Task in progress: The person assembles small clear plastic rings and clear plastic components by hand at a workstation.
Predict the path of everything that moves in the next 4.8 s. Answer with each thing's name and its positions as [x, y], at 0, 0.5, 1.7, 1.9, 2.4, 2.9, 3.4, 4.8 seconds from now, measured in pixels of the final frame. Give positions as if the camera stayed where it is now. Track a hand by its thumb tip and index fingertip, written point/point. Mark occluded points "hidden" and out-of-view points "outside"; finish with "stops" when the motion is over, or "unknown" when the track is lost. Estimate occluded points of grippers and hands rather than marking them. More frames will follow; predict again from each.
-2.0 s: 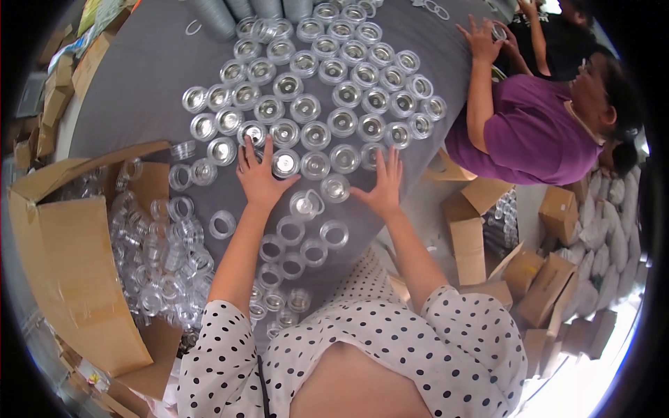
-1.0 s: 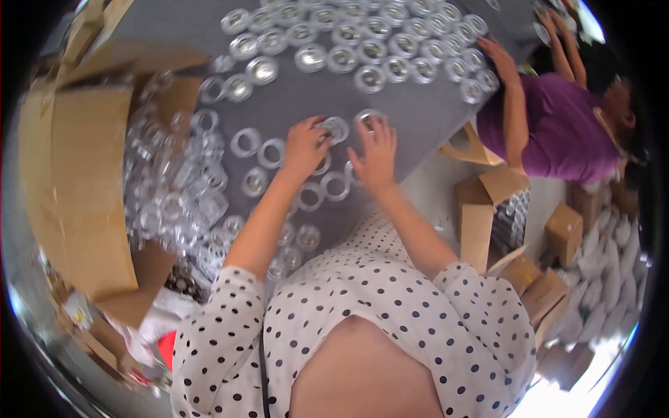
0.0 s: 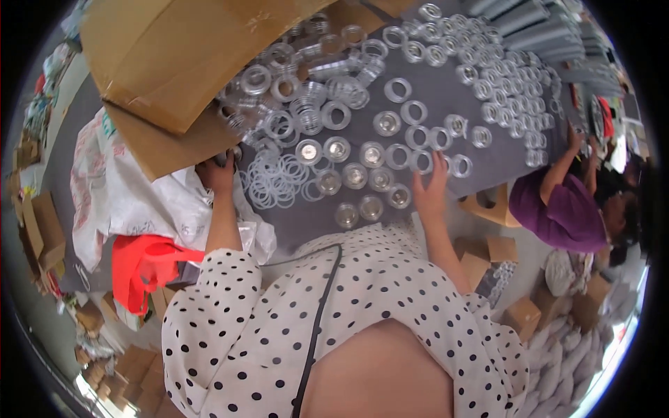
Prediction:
handful of small metal cups: hidden hidden [348, 162] [410, 168] [434, 159] [429, 168] [435, 160] [437, 144]
left hand: [236, 154]/[209, 152] [220, 158]/[204, 149] [342, 169]/[333, 146] [417, 173]/[419, 146] [431, 172]/[443, 151] [427, 158]/[433, 144] [419, 144]/[426, 128] [388, 115]/[392, 101]
right hand: [417, 173]/[434, 152] [392, 186]/[409, 164] [393, 141]/[368, 145] [409, 144]/[391, 148] [435, 143]/[423, 139] [433, 151]/[416, 149] [433, 144]/[408, 138] [443, 127]/[420, 123]

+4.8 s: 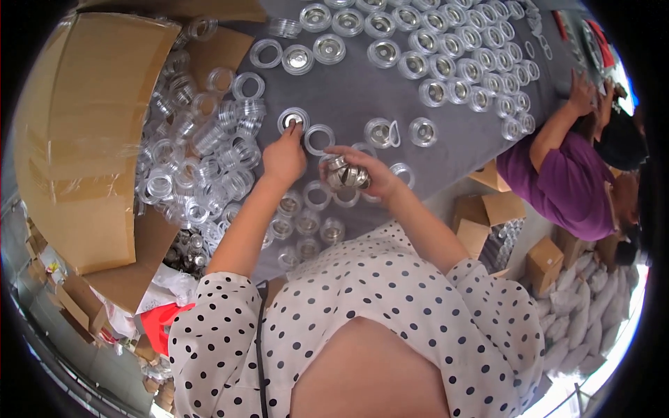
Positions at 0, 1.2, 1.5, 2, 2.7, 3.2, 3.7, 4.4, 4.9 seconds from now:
handful of small metal cups: [347, 176] [361, 191] [363, 187] [368, 181] [368, 170] [386, 195] [383, 195] [375, 188] [382, 194]
left hand: [296, 146]/[296, 126] [316, 157]/[317, 138] [316, 157]/[316, 138] [315, 160]/[318, 139] [333, 171]/[335, 147] [356, 207]/[356, 188] [329, 184]/[330, 167] [333, 183]/[335, 166] [357, 223]/[362, 214]
right hand: [347, 156]/[325, 153] [362, 171]/[342, 165] [362, 167]/[341, 164] [371, 160]/[348, 158] [376, 149]/[353, 146] [399, 174]/[377, 171] [392, 174]/[371, 172] [383, 166]/[359, 164] [393, 176]/[373, 168]

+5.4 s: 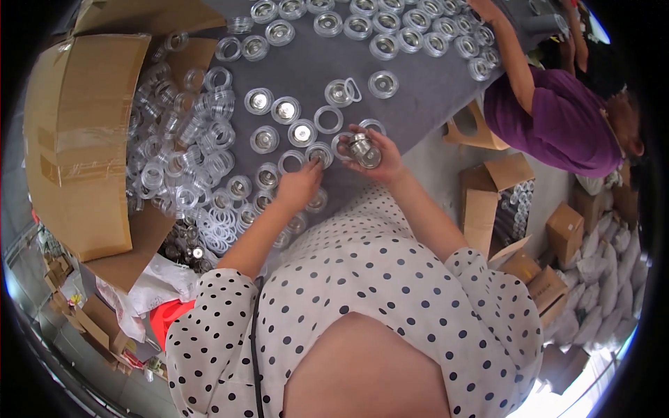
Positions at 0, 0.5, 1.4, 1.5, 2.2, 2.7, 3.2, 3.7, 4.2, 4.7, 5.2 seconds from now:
handful of small metal cups: [364, 149] [354, 144] [346, 147] [346, 147] [335, 156] [374, 172] [377, 159] [384, 180] [394, 172] [382, 159] hidden
left hand: [317, 179]/[320, 165] [319, 181]/[322, 162] [296, 184]/[298, 167] [298, 186]/[298, 167] [333, 172]/[334, 160] [340, 165]/[346, 154] [343, 175]/[345, 150] [366, 158]/[372, 148] [361, 158]/[370, 139] [379, 168]/[385, 149] [330, 140]/[332, 124]
right hand: [371, 129]/[350, 128] [361, 123]/[341, 122] [358, 135]/[344, 133] [358, 135]/[344, 133] [351, 148]/[336, 143] [383, 148]/[371, 146] [388, 136]/[374, 134] [389, 139]/[370, 145] [407, 140]/[389, 141] [394, 127]/[374, 127] [381, 129]/[363, 133]

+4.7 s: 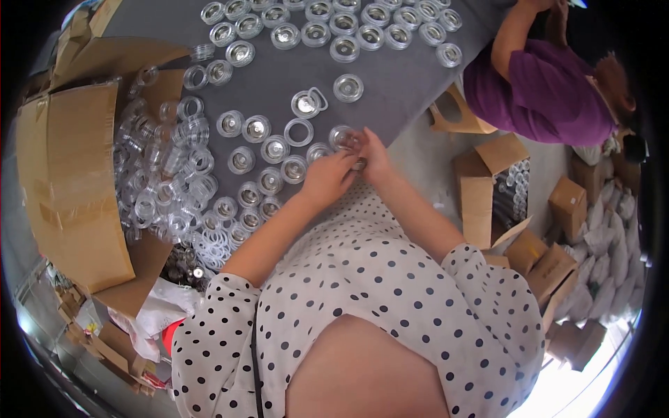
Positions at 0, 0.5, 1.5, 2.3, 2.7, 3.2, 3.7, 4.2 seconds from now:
clear plastic ring: hidden hidden hidden [217, 179] [211, 197] [233, 172] [213, 179] [213, 179]
clear plastic ring: hidden hidden hidden hidden [237, 182] [240, 161] [236, 165] [236, 165]
left hand: [354, 174]/[357, 154] [304, 151]/[303, 135] [293, 155]/[291, 137] [229, 183]/[219, 177] [220, 198]/[215, 195] [228, 176]/[222, 170] [194, 250]/[187, 248] [193, 251]/[182, 250]
right hand: [367, 128]/[347, 131] [354, 132]/[337, 139] [332, 134]/[319, 140] [264, 175]/[264, 174] [239, 172]/[238, 169] [247, 157]/[246, 139] [265, 171]/[255, 150] [246, 186]/[231, 170]

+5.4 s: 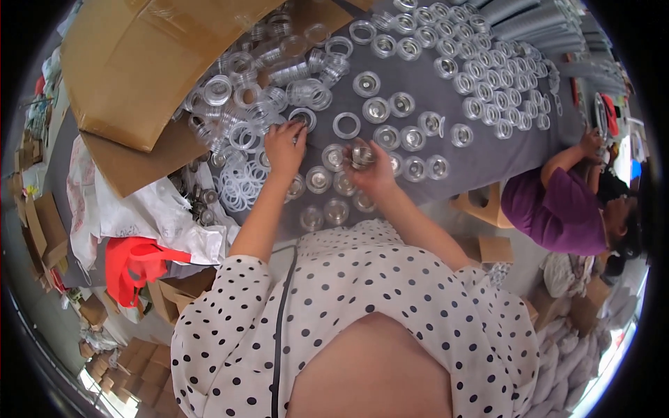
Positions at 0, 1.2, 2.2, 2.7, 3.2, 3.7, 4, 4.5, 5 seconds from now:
handful of small metal cups: [361, 156] [371, 156] [381, 150] [376, 162] [375, 157] [370, 152] [366, 160] [369, 161] [357, 156]
clear plastic ring: hidden hidden hidden hidden [328, 110] [322, 126] [322, 126] [320, 128] [291, 150]
left hand: [305, 132]/[303, 125] [368, 159]/[366, 150] [342, 147]/[346, 131] [349, 139]/[352, 129] [324, 128]/[327, 118] [336, 141]/[335, 131] [335, 150]/[336, 142] [317, 151]/[321, 134] [315, 131]/[313, 112]
right hand: [371, 142]/[357, 141] [379, 134]/[358, 141] [388, 135]/[377, 139] [380, 146]/[369, 143] [381, 146]/[371, 139] [374, 144]/[366, 140] [368, 140]/[358, 144] [372, 143]/[361, 146] [355, 140]/[347, 138]

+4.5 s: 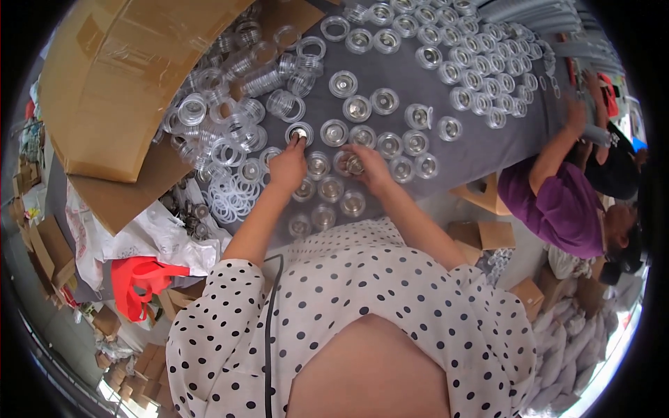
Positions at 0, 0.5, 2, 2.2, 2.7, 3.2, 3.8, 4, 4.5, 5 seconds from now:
handful of small metal cups: hidden hidden hidden hidden hidden hidden hidden hidden [202, 181] [201, 199]
clear plastic ring: [299, 134] [271, 161] stops
left hand: [300, 157]/[302, 139] [294, 138]/[290, 119] [310, 160]/[307, 150] [297, 158]/[297, 148] [299, 166]/[298, 144] [213, 195]/[202, 186] [207, 170]/[183, 166] [205, 171]/[185, 168] [202, 180]/[196, 174] [205, 193]/[199, 191]
right hand: [354, 145]/[343, 149] [336, 144]/[328, 142] [332, 126]/[319, 134] [335, 134]/[325, 142] [334, 135]/[323, 142] [338, 138]/[327, 146] [340, 143]/[330, 150] [339, 146]/[330, 152] [339, 145]/[330, 150] [329, 148]/[319, 153]

